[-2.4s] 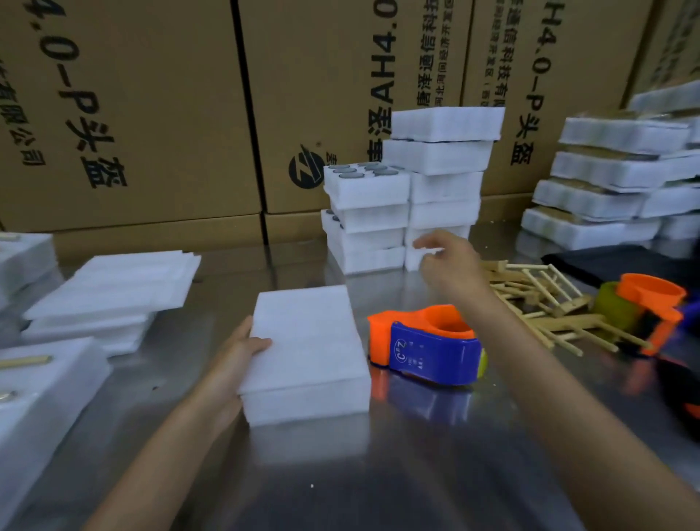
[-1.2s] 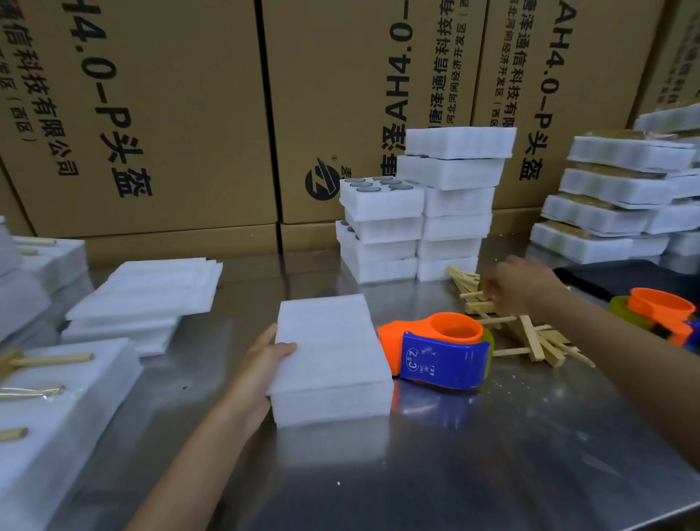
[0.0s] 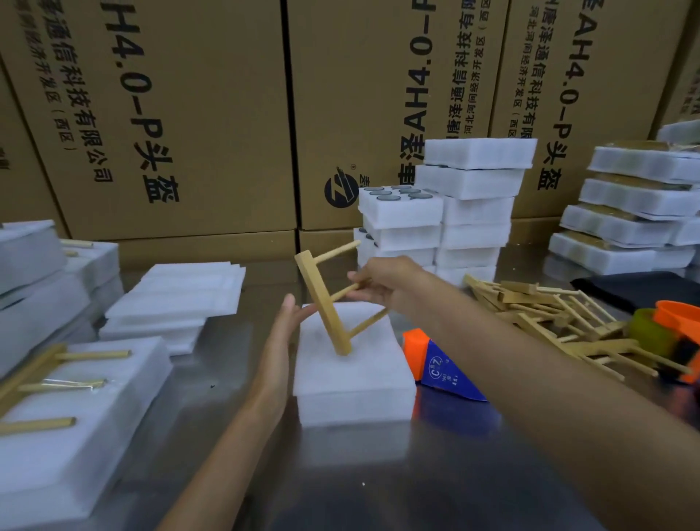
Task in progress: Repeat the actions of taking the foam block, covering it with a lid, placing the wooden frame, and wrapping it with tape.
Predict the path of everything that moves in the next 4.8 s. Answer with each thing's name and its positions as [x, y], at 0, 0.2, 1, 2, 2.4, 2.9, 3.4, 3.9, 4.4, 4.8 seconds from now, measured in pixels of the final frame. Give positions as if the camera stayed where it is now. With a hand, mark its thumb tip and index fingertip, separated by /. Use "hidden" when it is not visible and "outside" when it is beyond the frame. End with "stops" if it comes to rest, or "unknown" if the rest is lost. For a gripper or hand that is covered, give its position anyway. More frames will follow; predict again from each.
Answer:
three-peg wooden frame: [337, 298] [338, 310] [352, 331] [353, 334] [353, 335] [353, 335] [353, 335] [353, 335] [344, 328] [346, 329]
orange and blue tape dispenser: [440, 367] [440, 367] [447, 359] [503, 328] [440, 299] [488, 309] [478, 335] [486, 335] [513, 333] [499, 342]
left hand: [297, 295]/[325, 306] [326, 315]/[329, 310] [345, 339]/[328, 311] [416, 317]/[442, 308] [334, 294]/[357, 292] [241, 303]/[241, 304] [307, 357]/[306, 353] [364, 290]/[376, 276] [429, 314]/[412, 339] [428, 328]/[427, 333]
right hand: [348, 283]/[351, 280] [358, 300]/[353, 297] [453, 331]/[466, 338] [519, 257]/[512, 298] [430, 269]/[425, 227] [451, 264]/[463, 272] [437, 295]/[462, 307] [446, 292]/[466, 305] [470, 287]/[482, 296] [458, 298]/[469, 301]

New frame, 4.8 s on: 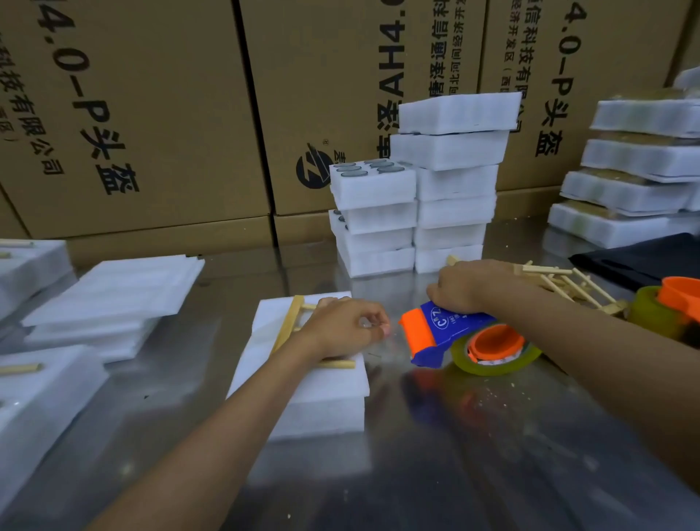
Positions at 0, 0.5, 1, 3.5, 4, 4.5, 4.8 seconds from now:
white foam block with lid: [308, 378] [310, 375] [309, 373] outside outside stops
three-peg wooden frame: [295, 326] [295, 327] [296, 325] outside outside stops
orange and blue tape dispenser: [468, 336] [456, 340] [466, 313] [466, 348] stops
right hand: [427, 285]/[442, 287] [421, 293]/[435, 291] [478, 274]/[493, 284] outside/[53, 347] [209, 289]/[236, 265] [369, 204]/[365, 168] [369, 196]/[360, 165]

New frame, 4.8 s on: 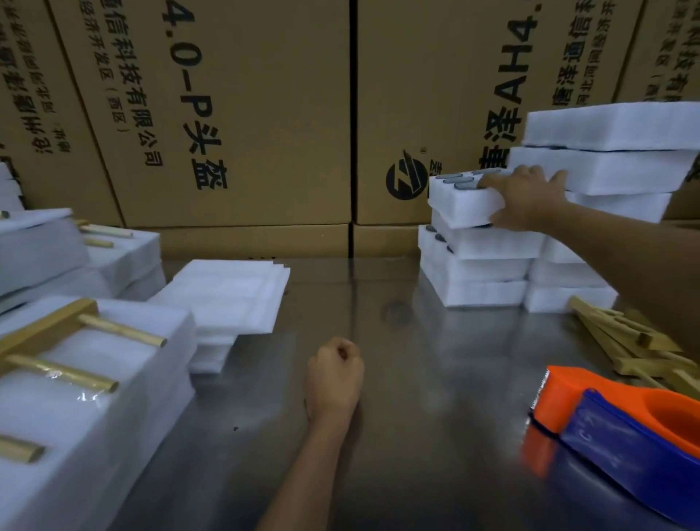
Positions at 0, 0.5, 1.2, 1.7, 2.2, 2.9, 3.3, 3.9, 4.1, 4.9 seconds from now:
white foam block holding cups: [481, 197] [383, 310] [364, 409] [373, 408] [375, 446] [375, 446] [377, 454] [411, 455] [409, 452] [422, 473]
thin white foam sheet: [222, 294] [222, 294] [222, 298] [301, 267] [361, 355] [371, 375] [376, 381] [403, 386] [403, 383] [425, 405]
left hand: [344, 349]/[353, 351] [288, 336]/[305, 329] [243, 356]/[236, 326] [306, 352]/[312, 303] [298, 347]/[279, 324] [313, 367]/[296, 387] [337, 375]/[343, 346] [363, 378]/[334, 344] [365, 379]/[333, 341] [363, 377]/[354, 342]
right hand: [492, 217]/[483, 180] [404, 363]/[385, 306] [407, 406]/[389, 384] [438, 395]/[434, 369] [445, 380]/[442, 359] [428, 393]/[428, 373] [440, 398]/[424, 371] [453, 390]/[450, 352] [453, 396]/[449, 355] [477, 361]/[464, 338]

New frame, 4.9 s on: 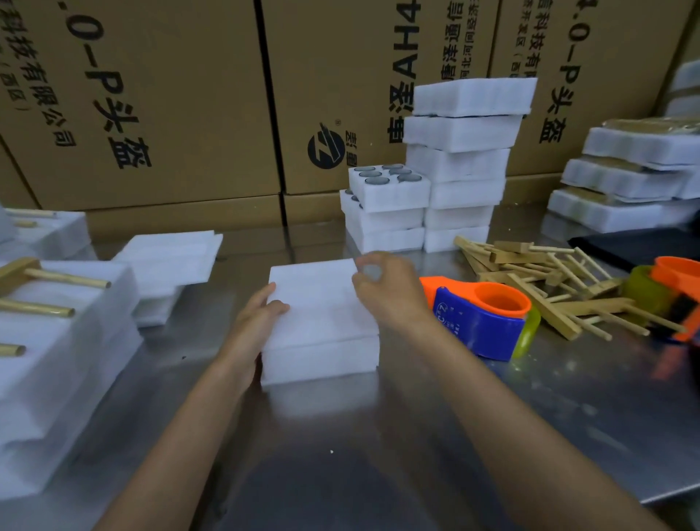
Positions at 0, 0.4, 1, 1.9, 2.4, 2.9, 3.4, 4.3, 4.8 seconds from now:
orange and blue tape dispenser: [481, 316] [481, 316] [481, 316] [481, 316] [463, 317] [448, 282] [391, 286] [451, 256] [430, 289]
three-peg wooden frame: hidden [549, 300] [529, 261] [300, 290] [300, 291] [294, 286] stops
left hand: [284, 302]/[276, 280] [284, 304]/[278, 281] [283, 302]/[278, 280] [280, 280]/[288, 285] [304, 293]/[272, 285] [285, 263]/[268, 233] [326, 283]/[342, 266] [198, 252]/[200, 250] [261, 324]/[268, 321]
right hand: [359, 274]/[353, 261] [520, 272]/[536, 272] [514, 230]/[504, 236] [325, 251]/[330, 258] [454, 273]/[479, 271] [469, 227]/[478, 235] [388, 223]/[407, 222] [412, 200]/[434, 221] [384, 249]/[405, 247]

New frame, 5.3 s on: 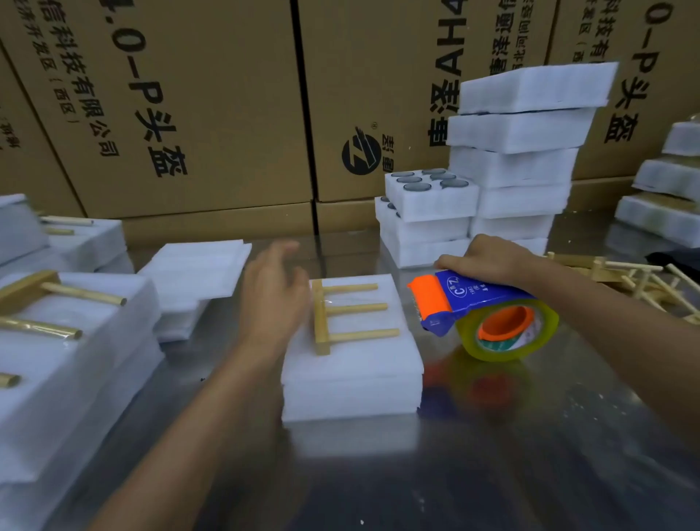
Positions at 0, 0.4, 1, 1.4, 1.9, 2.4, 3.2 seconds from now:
orange and blue tape dispenser: [483, 312] [492, 309] [517, 320] [506, 325] [497, 327] [499, 321] [504, 339]
white foam block holding cups: [352, 383] [364, 382] [367, 382] [368, 381] [369, 384] [369, 384] [361, 384]
three-peg wooden frame: [337, 312] [331, 303] [327, 300] [330, 311] stops
left hand: [295, 267]/[295, 241] [396, 283]/[396, 277] [418, 302]/[411, 296] [425, 309]/[419, 317] [424, 309]/[424, 315] [421, 298]/[433, 313] [424, 293]/[422, 242]
right hand: [433, 258]/[466, 275] [439, 257]/[469, 273] [454, 273]/[490, 279] [443, 282]/[478, 277] [440, 284]/[475, 275] [466, 266]/[497, 268] [493, 313]/[518, 304]

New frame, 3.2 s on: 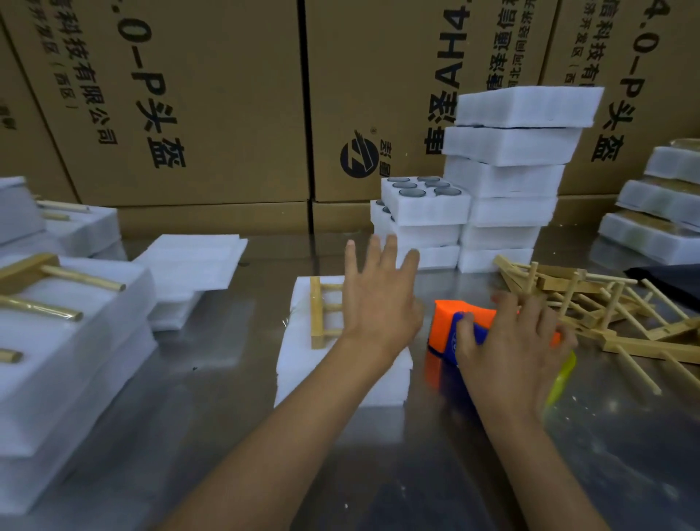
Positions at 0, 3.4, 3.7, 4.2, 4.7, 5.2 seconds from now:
white foam block holding cups: [350, 378] [206, 206] [296, 248] [285, 260] stops
thin white foam sheet: [334, 325] [211, 168] [295, 224] [285, 236] stops
three-peg wooden frame: [326, 310] [221, 153] [292, 218] [284, 231] stops
white foam block holding cups: [424, 200] [424, 200] [424, 200] [424, 200] [418, 200] [324, 285]
left hand: [414, 294]/[414, 245] [257, 305]/[281, 302] [267, 302]/[292, 299] [266, 303]/[293, 299] [268, 305]/[292, 302] [252, 292]/[270, 295]
right hand: [478, 315]/[502, 308] [249, 196]/[251, 205] [314, 224]/[322, 232] [347, 208]/[342, 213] [415, 220]/[408, 196] [310, 334]/[298, 299]

